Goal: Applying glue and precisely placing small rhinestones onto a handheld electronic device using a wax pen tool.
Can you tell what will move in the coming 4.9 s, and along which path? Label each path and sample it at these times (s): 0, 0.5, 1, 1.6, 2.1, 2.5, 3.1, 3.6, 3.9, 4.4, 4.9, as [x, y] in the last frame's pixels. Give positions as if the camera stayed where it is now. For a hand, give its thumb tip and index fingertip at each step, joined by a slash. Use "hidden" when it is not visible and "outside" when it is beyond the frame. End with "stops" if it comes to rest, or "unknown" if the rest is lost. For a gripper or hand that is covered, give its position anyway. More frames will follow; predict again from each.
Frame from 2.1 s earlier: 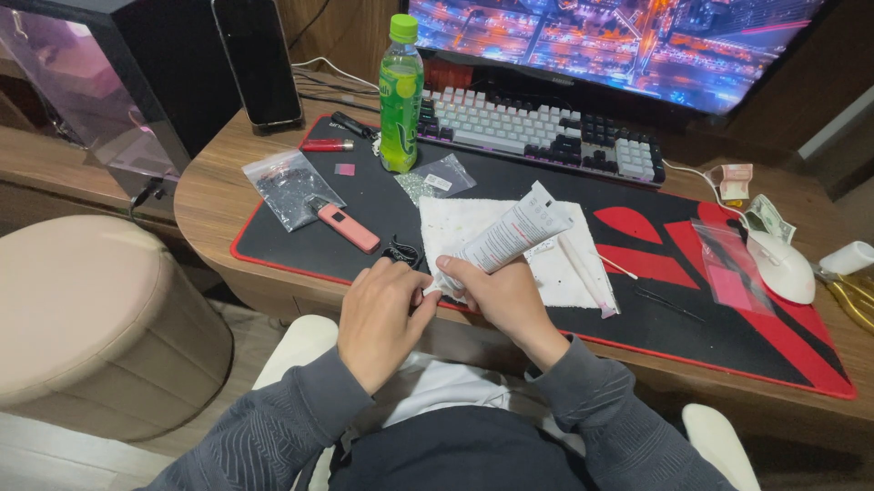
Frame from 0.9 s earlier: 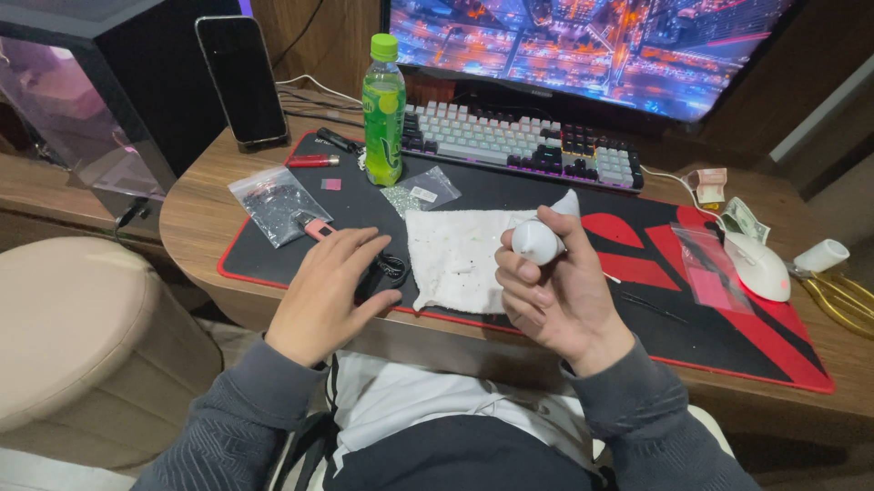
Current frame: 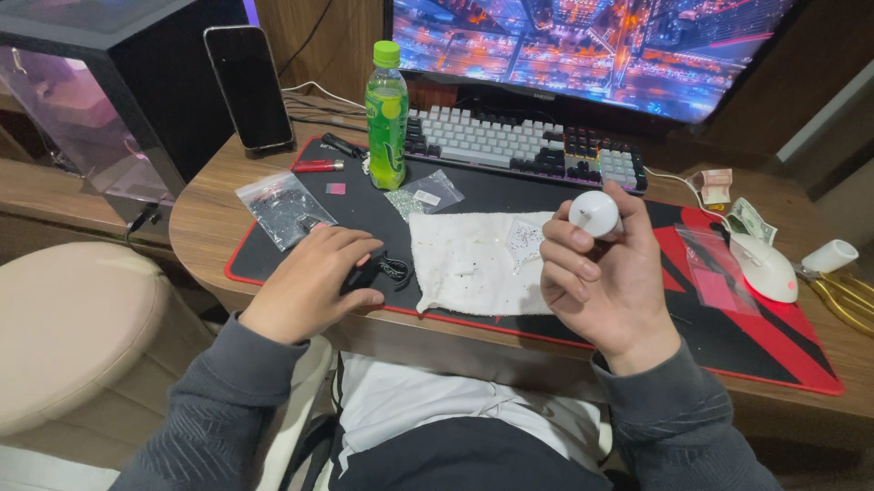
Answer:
white glue tube: [595, 214] [621, 212] [710, 221] [699, 270] [638, 289] [587, 296] [544, 305] [554, 305] [549, 306] [606, 270] [682, 201]
small black rhinestone-decorated piece: [386, 270] [399, 270] [500, 255] [495, 298] [486, 305] [472, 304] [468, 308] [467, 308] [466, 307] [467, 307] [429, 249]
left hand: [382, 293]/[376, 242] [404, 289]/[405, 261] [502, 284]/[502, 231] [501, 327]/[479, 258] [506, 335]/[478, 255] [496, 333]/[467, 254] [488, 334]/[466, 259] [485, 333]/[466, 258] [487, 333]/[465, 258] [487, 336]/[464, 259] [439, 274]/[418, 221]
right hand: [611, 185]/[570, 208] [618, 186]/[572, 211] [649, 203]/[596, 229] [611, 295]/[575, 273] [601, 309]/[573, 285] [600, 305]/[567, 284] [602, 302]/[559, 280] [594, 302]/[558, 280] [592, 303]/[557, 279] [711, 249]/[627, 236] [641, 194]/[658, 158]

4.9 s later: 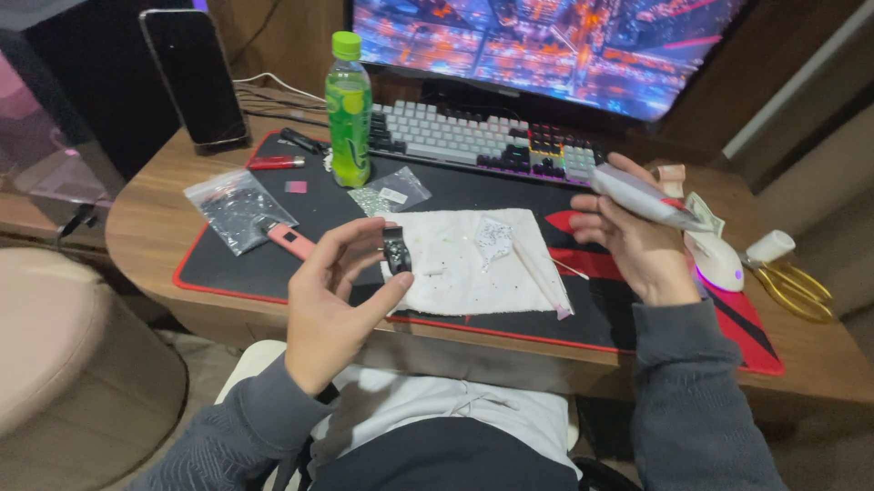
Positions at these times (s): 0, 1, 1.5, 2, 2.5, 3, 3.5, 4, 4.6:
white glue tube: [645, 198] [671, 228] [610, 199] [582, 209] [589, 238] stops
small black rhinestone-decorated piece: [396, 252] [403, 256] [403, 256] [406, 259] [431, 281] [442, 299] [447, 301] [449, 303] [424, 289]
cotton swab: [569, 269] [569, 269] [569, 269] [569, 269] [556, 259] [559, 247] [562, 247] [559, 245] [489, 269]
left hand: [406, 277]/[384, 222] [412, 281]/[389, 228] [413, 280]/[391, 229] [414, 283]/[393, 231] [434, 305]/[419, 249] [447, 323]/[437, 270] [453, 327]/[446, 274] [454, 329]/[447, 275] [435, 304]/[409, 263]
right hand: [604, 190]/[620, 155] [647, 182]/[657, 191] [567, 206]/[596, 201] [553, 216]/[561, 203] [560, 268]/[559, 260] [569, 253]/[573, 260] [565, 251]/[560, 258] [548, 259]/[568, 263] [448, 318]/[446, 285]

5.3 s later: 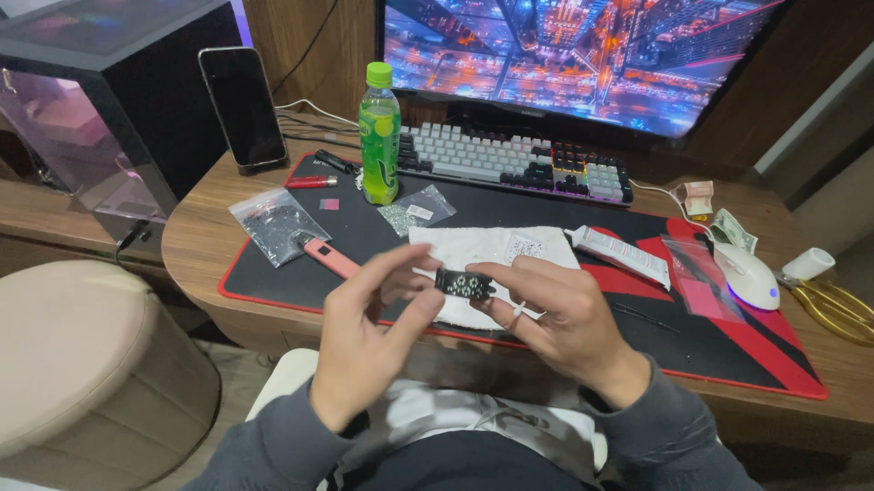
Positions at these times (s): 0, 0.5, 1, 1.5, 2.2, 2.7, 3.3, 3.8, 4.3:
small black rhinestone-decorated piece: [464, 285] [467, 300] [471, 307] [472, 300] [472, 310] [480, 325] stops
cotton swab: [518, 312] [516, 310] [519, 314] [525, 313] [536, 296] [539, 310] [533, 317] [528, 318] [520, 318]
left hand: [442, 303]/[423, 247] [452, 302]/[457, 289] [454, 307]/[462, 298] [454, 300]/[451, 298] [454, 313]/[450, 326] [462, 329]/[451, 342] [459, 331]/[448, 345] stops
right hand: [486, 302]/[476, 270] [490, 301]/[474, 279] [492, 311]/[479, 286] [494, 299]/[484, 278] [551, 298]/[541, 288] [566, 297]/[563, 296] [545, 295]/[544, 298] [539, 302]/[542, 303] [532, 305]/[536, 305]

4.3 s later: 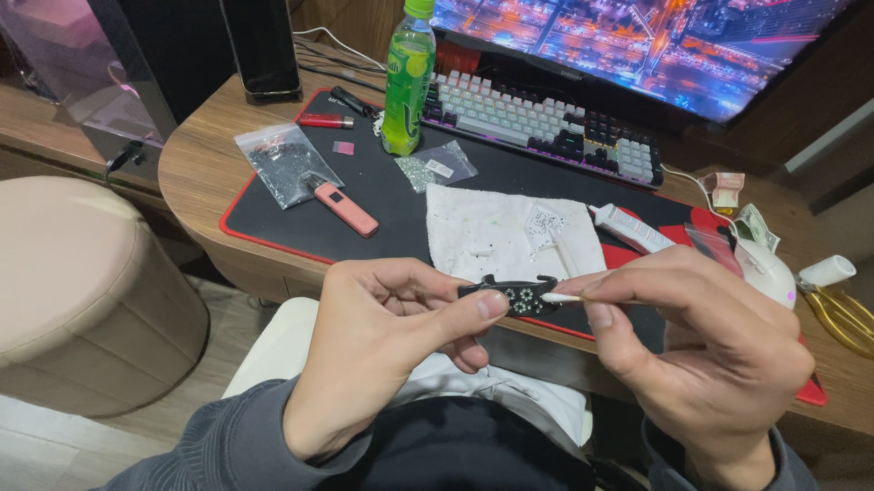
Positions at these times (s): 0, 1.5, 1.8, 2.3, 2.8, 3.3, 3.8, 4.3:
right hand: [590, 286]/[594, 286] [592, 293]/[591, 295] [588, 297]/[589, 300] [583, 310]/[589, 311] [594, 288]/[593, 292] [592, 295]/[590, 297] stops

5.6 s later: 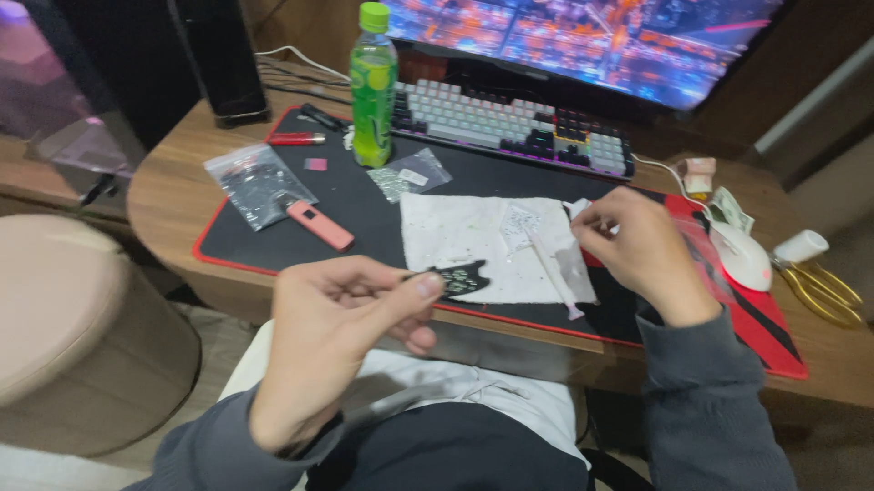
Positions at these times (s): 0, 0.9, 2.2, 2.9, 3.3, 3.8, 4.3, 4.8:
cotton swab: [590, 228] hidden [566, 267] stops
white wax pen with pink end: [552, 270] [556, 257] [524, 360] [458, 394] [460, 399] [466, 406] [441, 415] [405, 417]
left hand: [441, 286]/[435, 292] [429, 278]/[403, 284] [447, 301]/[405, 318] stops
right hand: [582, 222]/[580, 224] [545, 248]/[552, 229] [591, 325]/[583, 298] [542, 311]/[550, 306] [537, 314]/[540, 312] [533, 318]/[539, 315] [519, 330]/[530, 320] [512, 335]/[521, 322]

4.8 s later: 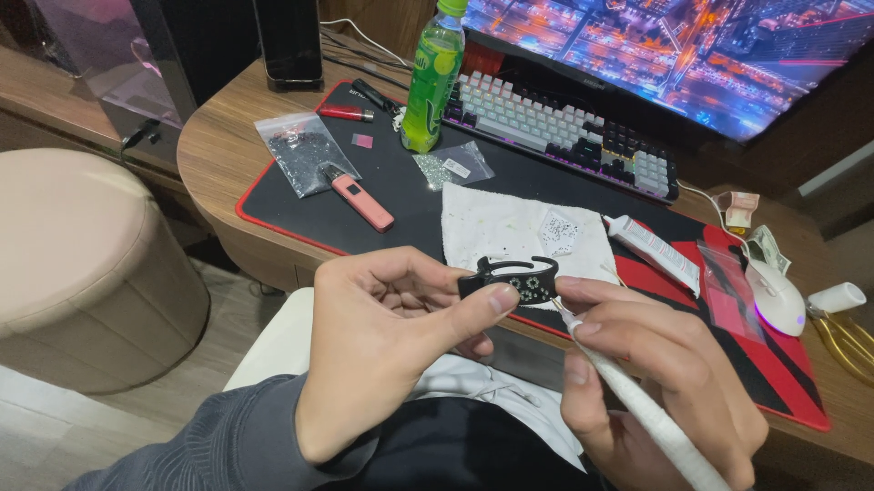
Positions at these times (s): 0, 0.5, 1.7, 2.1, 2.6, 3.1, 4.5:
small black rhinestone-decorated piece: [518, 284] [518, 284] [518, 283] [521, 283] [502, 271] [499, 269] [504, 276]
white wax pen with pink end: [649, 409] [649, 409] [681, 412] [742, 386] [717, 230] [620, 225] [602, 212]
left hand: [510, 298]/[463, 305] [508, 300]/[465, 305] [506, 296]/[462, 305] [504, 289]/[467, 300] [487, 278]/[454, 287] [482, 273]/[462, 281] [488, 282]/[461, 287]
right hand: [584, 341]/[592, 329] [581, 341]/[587, 328] [596, 335]/[605, 327] [619, 309]/[626, 302] [636, 215]/[642, 207] [581, 228]/[576, 234] [564, 218]/[563, 227]

